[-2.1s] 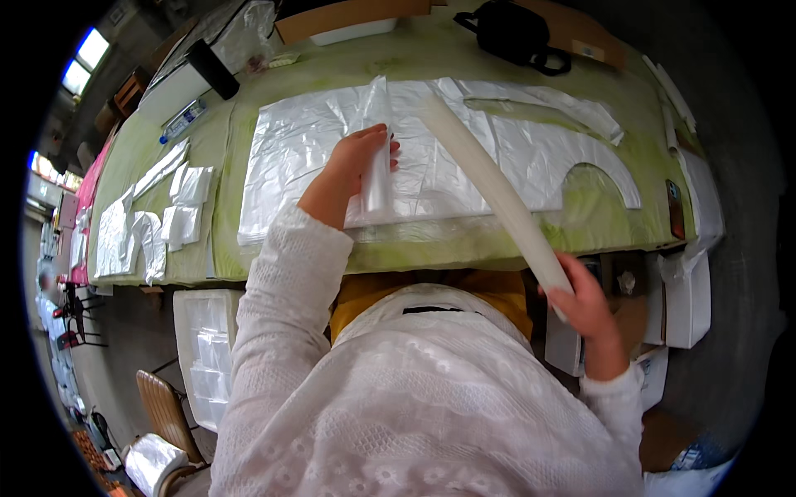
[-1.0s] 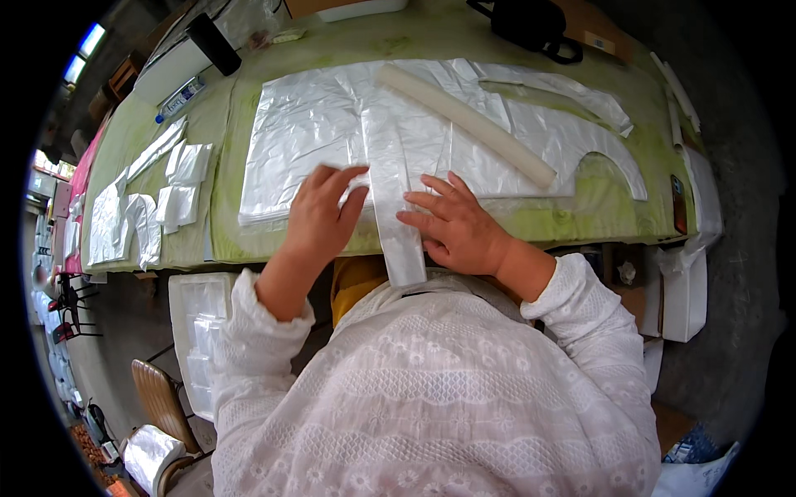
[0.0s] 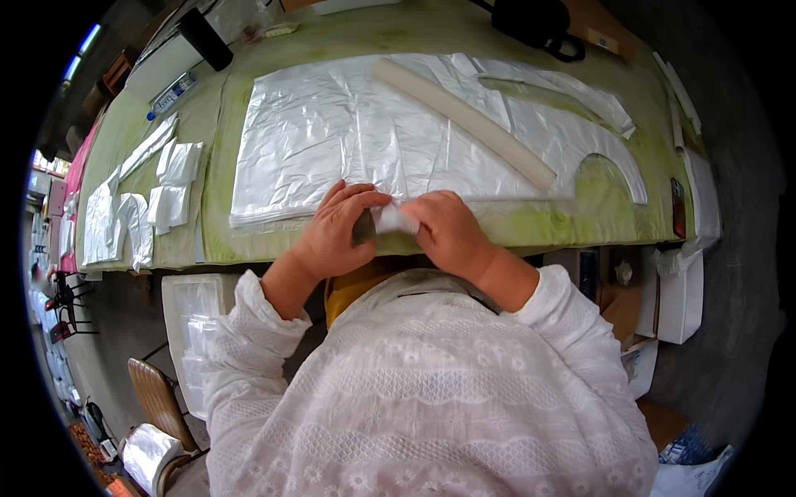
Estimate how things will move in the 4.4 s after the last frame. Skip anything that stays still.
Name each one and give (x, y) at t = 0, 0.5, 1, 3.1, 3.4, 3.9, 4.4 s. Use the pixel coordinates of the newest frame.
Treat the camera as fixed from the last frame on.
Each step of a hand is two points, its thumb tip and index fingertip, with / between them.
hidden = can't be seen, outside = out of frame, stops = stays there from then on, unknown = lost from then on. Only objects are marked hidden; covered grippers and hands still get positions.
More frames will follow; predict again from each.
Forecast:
folded translucent plastic bag: (393, 209) (382, 172) (393, 194) (402, 187) (393, 177) (401, 268) (177, 207)
left hand: (366, 224)/(381, 192) (386, 197)/(368, 156) (406, 226)/(391, 161) (415, 209)/(414, 165) (394, 249)/(377, 199) (397, 260)/(405, 251) (171, 207)/(161, 188)
right hand: (410, 224)/(405, 214) (389, 154)/(401, 154) (402, 210)/(402, 183) (421, 184)/(423, 172) (421, 183)/(415, 154) (407, 253)/(400, 227) (410, 244)/(403, 233)

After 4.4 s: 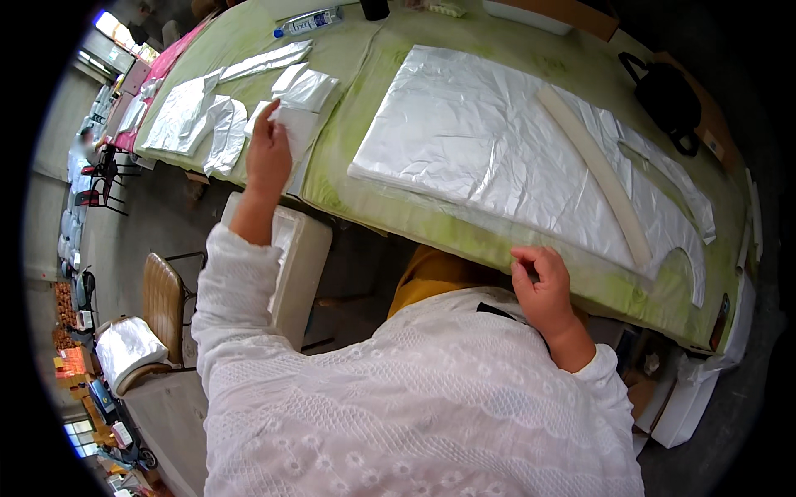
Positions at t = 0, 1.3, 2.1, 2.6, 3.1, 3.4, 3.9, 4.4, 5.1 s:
white plastic tube: (601, 171) (599, 174) (612, 202) stops
translucent plastic bag: (537, 162) (537, 162) (537, 162) (571, 181) (574, 181) stops
left hand: (280, 126)/(277, 103) (357, 152)/(360, 139) (619, 260)/(639, 240) (631, 245)/(626, 238) (633, 250)/(627, 241) (632, 238)/(627, 234) (623, 255)/(632, 237) (630, 241)/(627, 231) (642, 240)/(631, 238)
right hand: (518, 266)/(517, 253) (628, 257)/(639, 234) (616, 274)/(619, 273) (615, 281)/(619, 281) (622, 281)/(631, 275) (621, 281)/(629, 275) (622, 281)/(630, 275) (622, 282)/(629, 274) (656, 229)/(667, 218)

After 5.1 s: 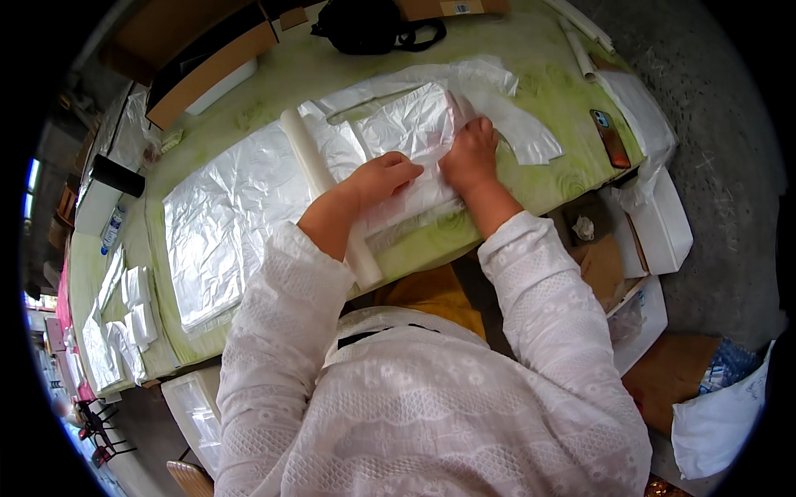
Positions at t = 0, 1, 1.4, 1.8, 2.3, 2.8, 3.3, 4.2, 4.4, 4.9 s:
translucent plastic bag: (348, 168) (351, 179) (349, 176) (347, 173) (345, 172) (348, 168) (358, 155) (344, 190) (332, 192) (326, 191)
left hand: (420, 170)/(413, 177) (433, 190)/(429, 184) (431, 181)/(426, 178) (427, 170)/(426, 169) (417, 154)/(419, 161) (385, 140)/(394, 148) (438, 115)/(420, 115) (215, 200)/(206, 190) (276, 168)/(260, 148) (321, 214)/(309, 171)
right hand: (444, 139)/(447, 118) (526, 134)/(526, 130) (454, 195)/(456, 183) (433, 182)/(442, 178) (439, 185)/(452, 185) (423, 164)/(417, 142) (436, 145)/(426, 123) (518, 112)/(518, 107) (486, 130)/(483, 118) (354, 281)/(335, 264)

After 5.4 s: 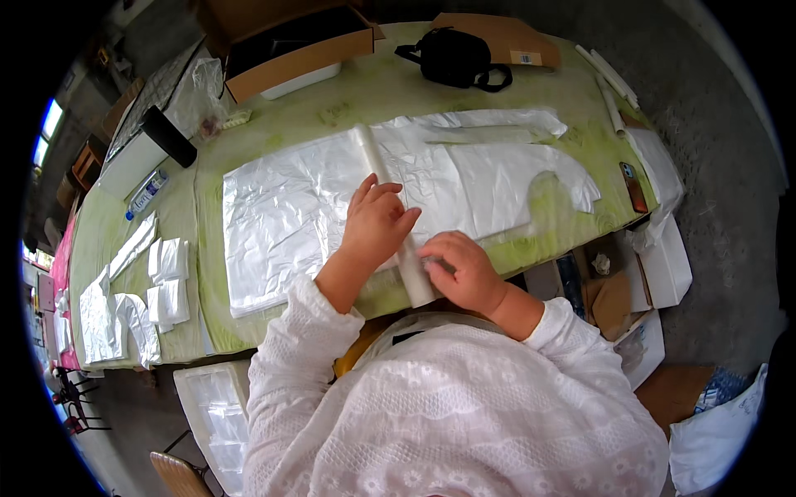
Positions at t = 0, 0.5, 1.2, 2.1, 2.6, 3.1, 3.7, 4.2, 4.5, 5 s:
white plastic tube: (391, 212) (370, 220) (374, 219) (383, 215) (360, 221) (339, 227) (331, 228) (306, 240) (269, 244) (229, 259)
translucent plastic bag: (410, 199) (400, 206) (400, 207) (369, 198) (346, 203) (327, 214) (311, 223) (287, 231) (265, 230) (227, 242)
left hand: (410, 219)/(405, 200) (382, 245)/(377, 216) (382, 245)/(379, 217) (395, 237)/(377, 213) (351, 231)/(335, 207) (359, 244)/(350, 217) (344, 203)/(299, 175) (326, 237)/(321, 194) (274, 253)/(264, 216) (246, 278)/(217, 248)
right hand: (433, 268)/(423, 252) (385, 172)/(387, 146) (456, 185)/(463, 155) (409, 207)/(397, 181) (365, 246)/(352, 231) (367, 300)/(360, 296) (344, 310)/(341, 309) (312, 325)/(307, 326) (377, 304)/(368, 301) (382, 296)/(375, 294)

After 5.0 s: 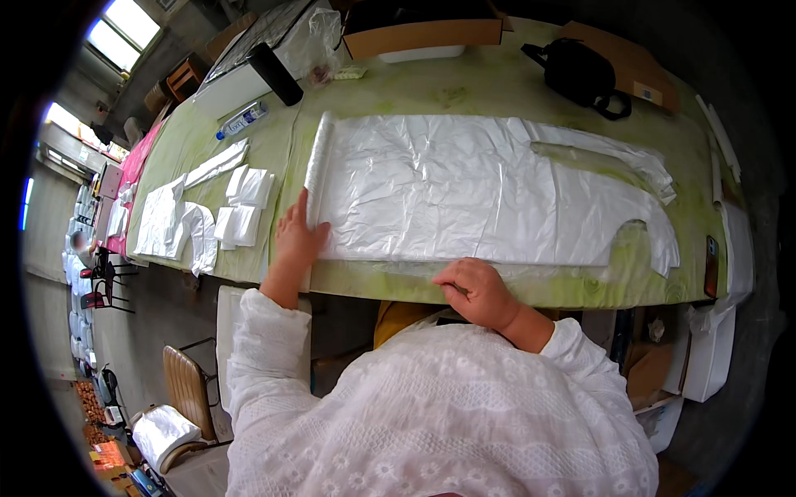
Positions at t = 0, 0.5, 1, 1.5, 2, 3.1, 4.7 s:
white plastic tube: (311, 204) (416, 249) (424, 257) (429, 219) (469, 238) (479, 184) (506, 179)
translucent plastic bag: (313, 186) (417, 222) (426, 228) (421, 180) (417, 158) (416, 223) (447, 240)
left hand: (322, 226)/(302, 190) (423, 258)/(403, 221) (440, 306)/(400, 253) (440, 218)/(409, 165) (423, 137)/(403, 122) (433, 189)/(434, 184) (428, 191)/(437, 162)
right hand: (446, 287)/(441, 282) (446, 274)/(435, 264) (437, 286)/(438, 297) (441, 280)/(434, 271) (506, 316)/(500, 308) (524, 224)/(527, 191) (462, 309)/(444, 294)

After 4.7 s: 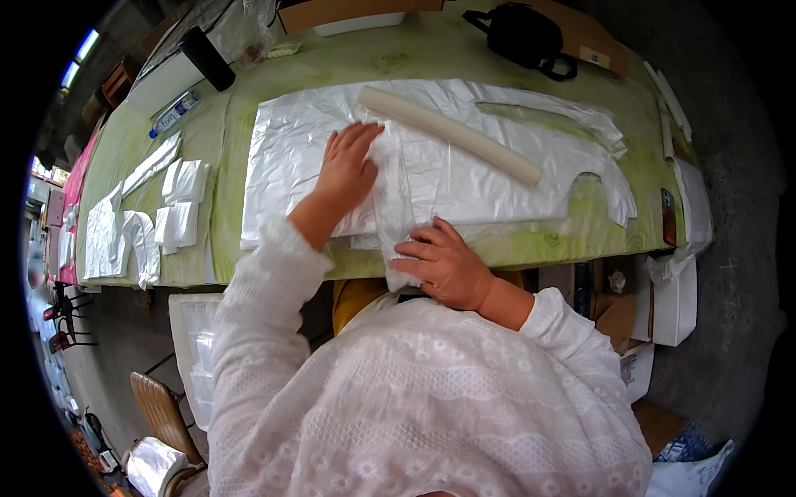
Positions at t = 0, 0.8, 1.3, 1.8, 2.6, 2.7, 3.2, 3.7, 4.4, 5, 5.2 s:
translucent plastic bag: (396, 209) (390, 177) (393, 188) (409, 213) (428, 210) (429, 209) (434, 286) (437, 290) (446, 269) (442, 212) (438, 215)
left hand: (371, 160)/(378, 129) (381, 209)/(361, 170) (416, 223)/(390, 166) (419, 256)/(423, 193) (413, 251)/(394, 203) (414, 256)/(400, 208) (423, 269)/(438, 240) (420, 262)/(433, 234) (418, 269)/(421, 242) (419, 255)/(420, 211) (421, 262)/(427, 222)
right hand: (420, 279)/(399, 266) (401, 188)/(407, 196) (400, 189)/(401, 179) (417, 229)/(420, 215) (436, 256)/(444, 227) (440, 253)/(452, 214) (433, 291)/(426, 277) (435, 287)/(443, 280) (441, 273)/(456, 265) (438, 214)/(443, 214) (433, 220)/(446, 222)

